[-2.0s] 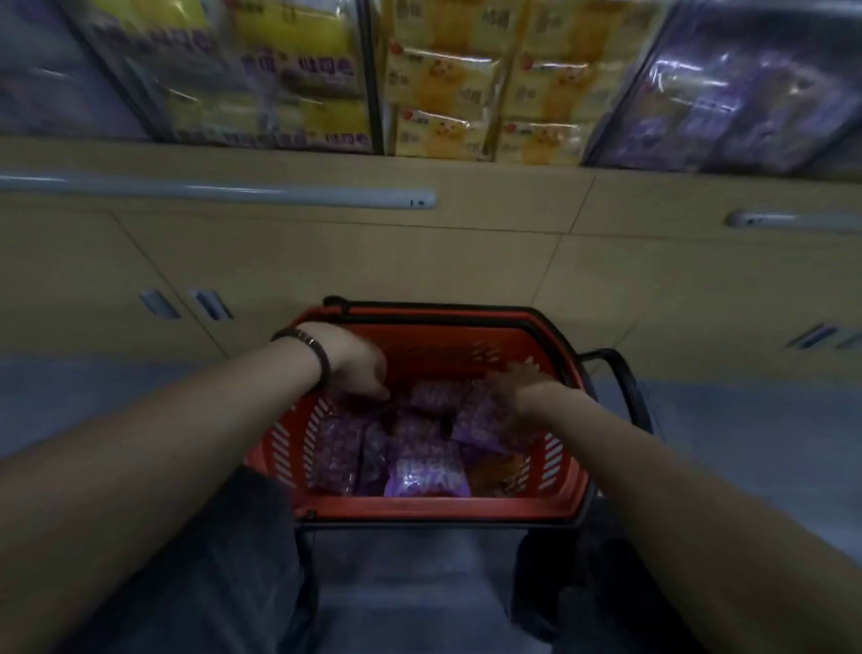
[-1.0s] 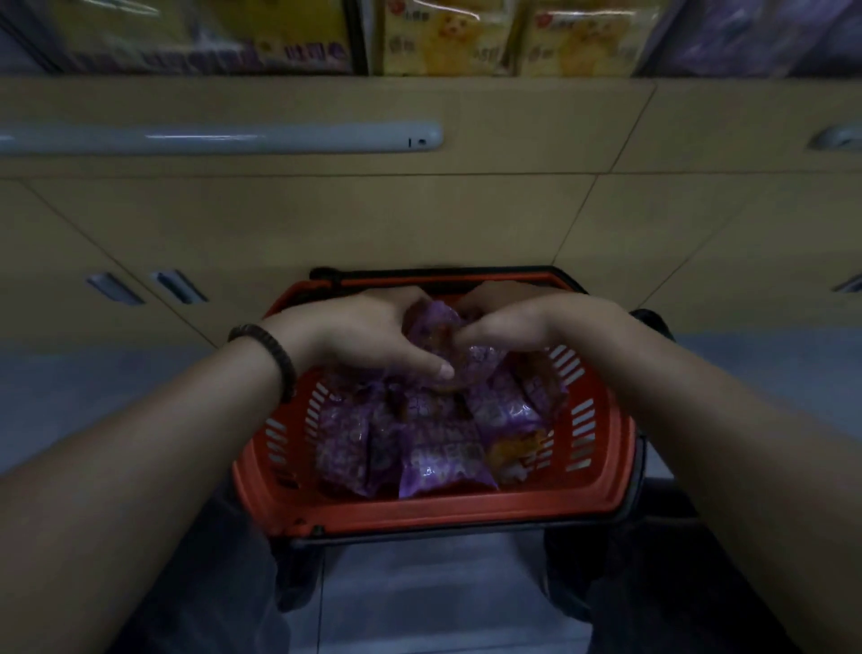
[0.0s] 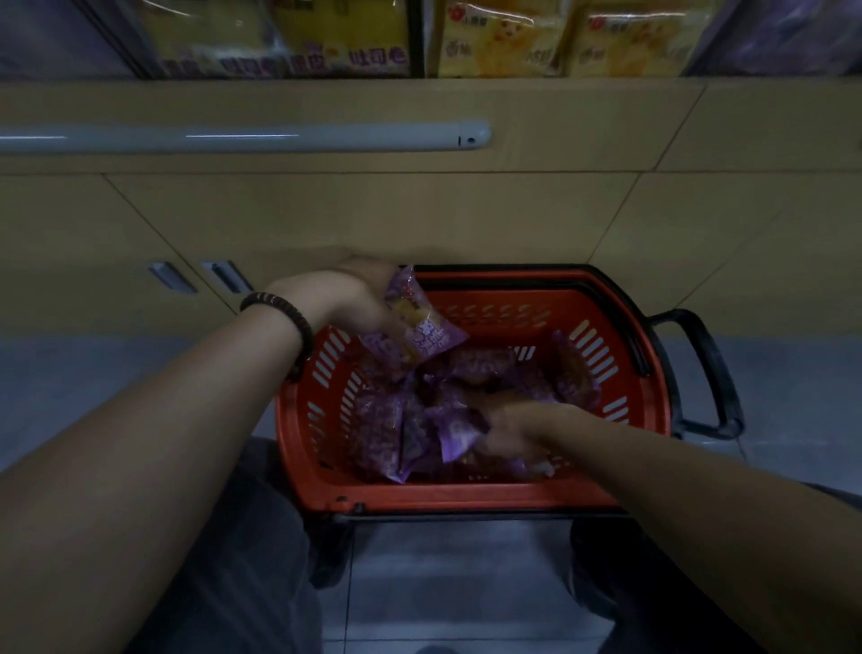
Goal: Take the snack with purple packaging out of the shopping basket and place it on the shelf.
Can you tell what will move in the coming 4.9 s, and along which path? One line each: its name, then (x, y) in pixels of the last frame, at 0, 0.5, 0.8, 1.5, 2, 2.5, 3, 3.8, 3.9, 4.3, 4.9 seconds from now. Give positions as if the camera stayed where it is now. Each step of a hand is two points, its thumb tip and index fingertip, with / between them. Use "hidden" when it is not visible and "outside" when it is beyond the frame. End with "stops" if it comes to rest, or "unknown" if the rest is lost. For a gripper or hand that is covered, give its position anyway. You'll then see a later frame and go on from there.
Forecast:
purple snack packet: (411, 324) (401, 296) (409, 293) outside hidden outside outside outside outside hidden hidden
purple snack packet: (461, 429) (495, 336) (504, 321) outside hidden outside outside outside outside hidden hidden
left hand: (410, 337)/(392, 297) (418, 290)/(403, 274) (438, 273)/(433, 266) outside unknown
right hand: (466, 450)/(458, 397) (495, 296)/(489, 328) (508, 321)/(488, 328) outside unknown

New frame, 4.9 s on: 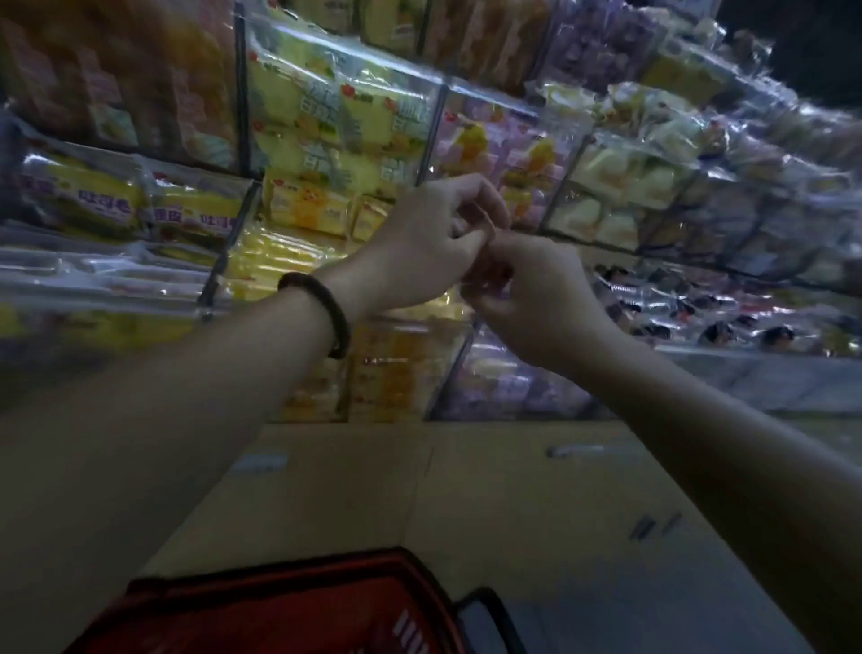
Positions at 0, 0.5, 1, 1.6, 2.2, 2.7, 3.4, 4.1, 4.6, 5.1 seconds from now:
purple snack packet: hidden outside outside outside outside outside (247, 652) (483, 315) (471, 209) (474, 221)
purple snack packet: hidden outside outside outside outside outside (350, 613) (562, 342) (538, 276) (530, 289)
left hand: (479, 227)/(495, 229) (294, 619)/(296, 613) outside outside/(287, 616) outside outside (285, 610)/(285, 588) (510, 278)/(485, 269) (464, 192)/(457, 179) (479, 203)/(467, 193)
right hand: (472, 289)/(466, 283) (339, 621)/(343, 605) outside/(393, 648) outside outside outside (393, 560)/(369, 582) (568, 357)/(575, 305) (553, 274)/(543, 247) (527, 282)/(533, 246)

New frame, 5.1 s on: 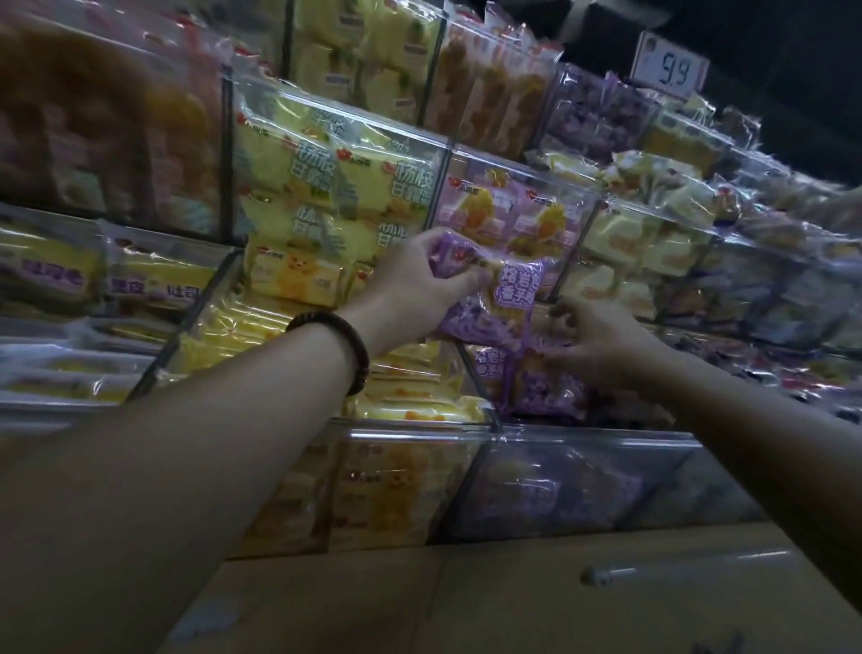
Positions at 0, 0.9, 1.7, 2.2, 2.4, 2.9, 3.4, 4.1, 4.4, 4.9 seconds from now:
purple snack packet: (488, 294) (489, 361) hidden hidden hidden hidden hidden hidden hidden hidden
purple snack packet: outside outside outside outside outside outside outside outside outside (358, 522)
purple snack packet: outside outside outside outside outside outside outside outside outside (594, 612)
left hand: (492, 272)/(477, 261) (482, 255)/(467, 266) outside outside outside outside outside outside outside (355, 651)/(393, 503)
right hand: (545, 359)/(549, 317) (487, 374)/(467, 340) (450, 594)/(449, 588) outside outside outside outside outside outside (635, 627)/(626, 562)

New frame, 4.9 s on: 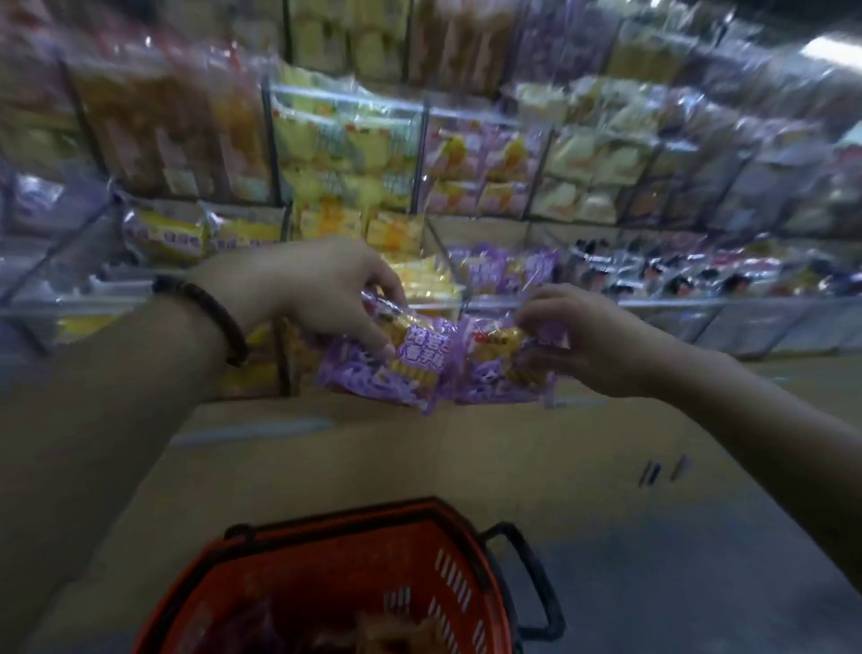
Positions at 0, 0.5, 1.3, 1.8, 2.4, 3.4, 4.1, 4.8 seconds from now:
purple snack packet: (393, 356) (451, 224) (461, 225) (511, 226) (477, 273) hidden hidden hidden
purple snack packet: (504, 361) (551, 244) (526, 272) (526, 272) hidden hidden hidden hidden
purple snack packet: outside outside outside outside outside outside outside (232, 635)
left hand: (395, 360)/(405, 318) (448, 226)/(432, 200) (448, 231)/(437, 197) (447, 223)/(442, 209) (444, 228)/(444, 228) (289, 596)/(287, 590) outside/(233, 639) (188, 646)/(202, 632)
right hand: (519, 362)/(518, 339) (560, 237)/(549, 211) (489, 198)/(494, 141) (521, 219)/(505, 201) (485, 281)/(472, 260) (344, 597)/(354, 592) outside outside

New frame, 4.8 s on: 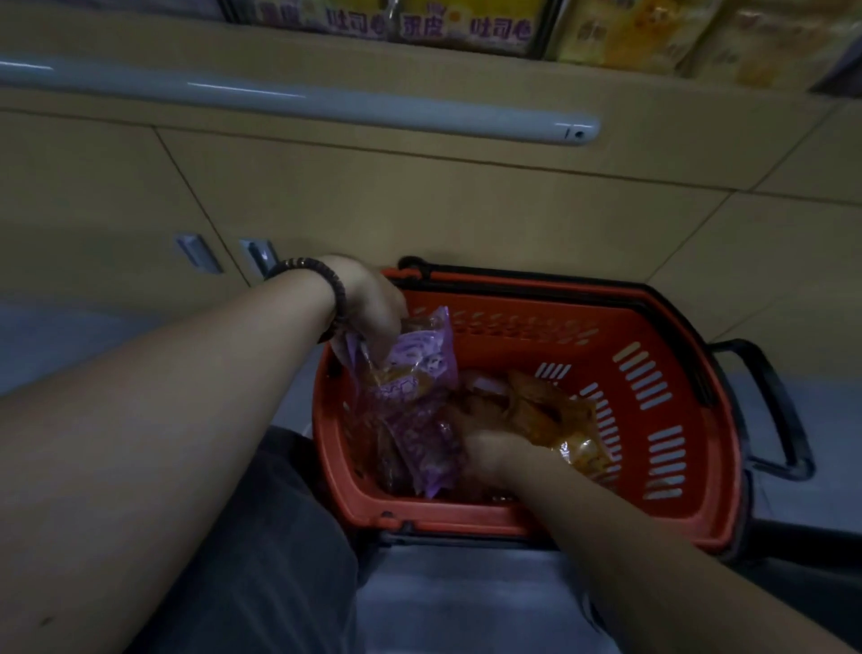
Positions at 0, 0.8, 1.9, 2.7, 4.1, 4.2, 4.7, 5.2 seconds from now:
purple snack packet: (408, 364) (416, 316) (662, 255) hidden outside outside outside hidden
purple snack packet: (431, 445) (480, 383) outside hidden hidden hidden hidden hidden
left hand: (375, 363)/(383, 354) (439, 321)/(412, 298) (624, 253)/(609, 231) outside outside outside outside (628, 255)/(638, 257)
right hand: (430, 466)/(433, 410) (473, 378)/(472, 388) outside/(856, 240) unknown

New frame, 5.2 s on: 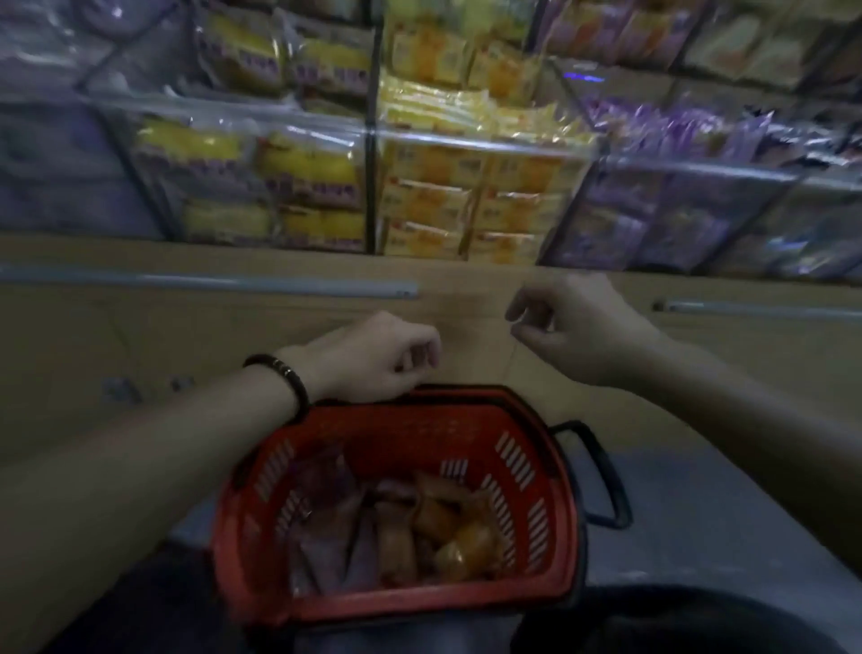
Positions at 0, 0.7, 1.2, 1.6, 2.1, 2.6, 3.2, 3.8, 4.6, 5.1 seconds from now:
purple snack packet: (323, 475) (323, 475) (325, 461) (388, 388) (483, 283) (627, 45) (611, 110) (619, 43) (619, 43) hidden
left hand: (428, 369)/(433, 369) (311, 417)/(332, 429) (324, 448)/(332, 414) (358, 383)/(348, 370) (451, 302)/(447, 296) (634, 16)/(603, 14) (558, 126)/(547, 107) (547, 135)/(546, 102) (544, 138)/(543, 106) (548, 131)/(545, 103)
right hand: (515, 322)/(513, 320) (320, 489)/(344, 469) (343, 465)/(349, 444) (393, 405)/(400, 411) (478, 326)/(539, 288) (612, 109)/outside (601, 47)/(606, 39) outside outside (611, 30)/(598, 7)

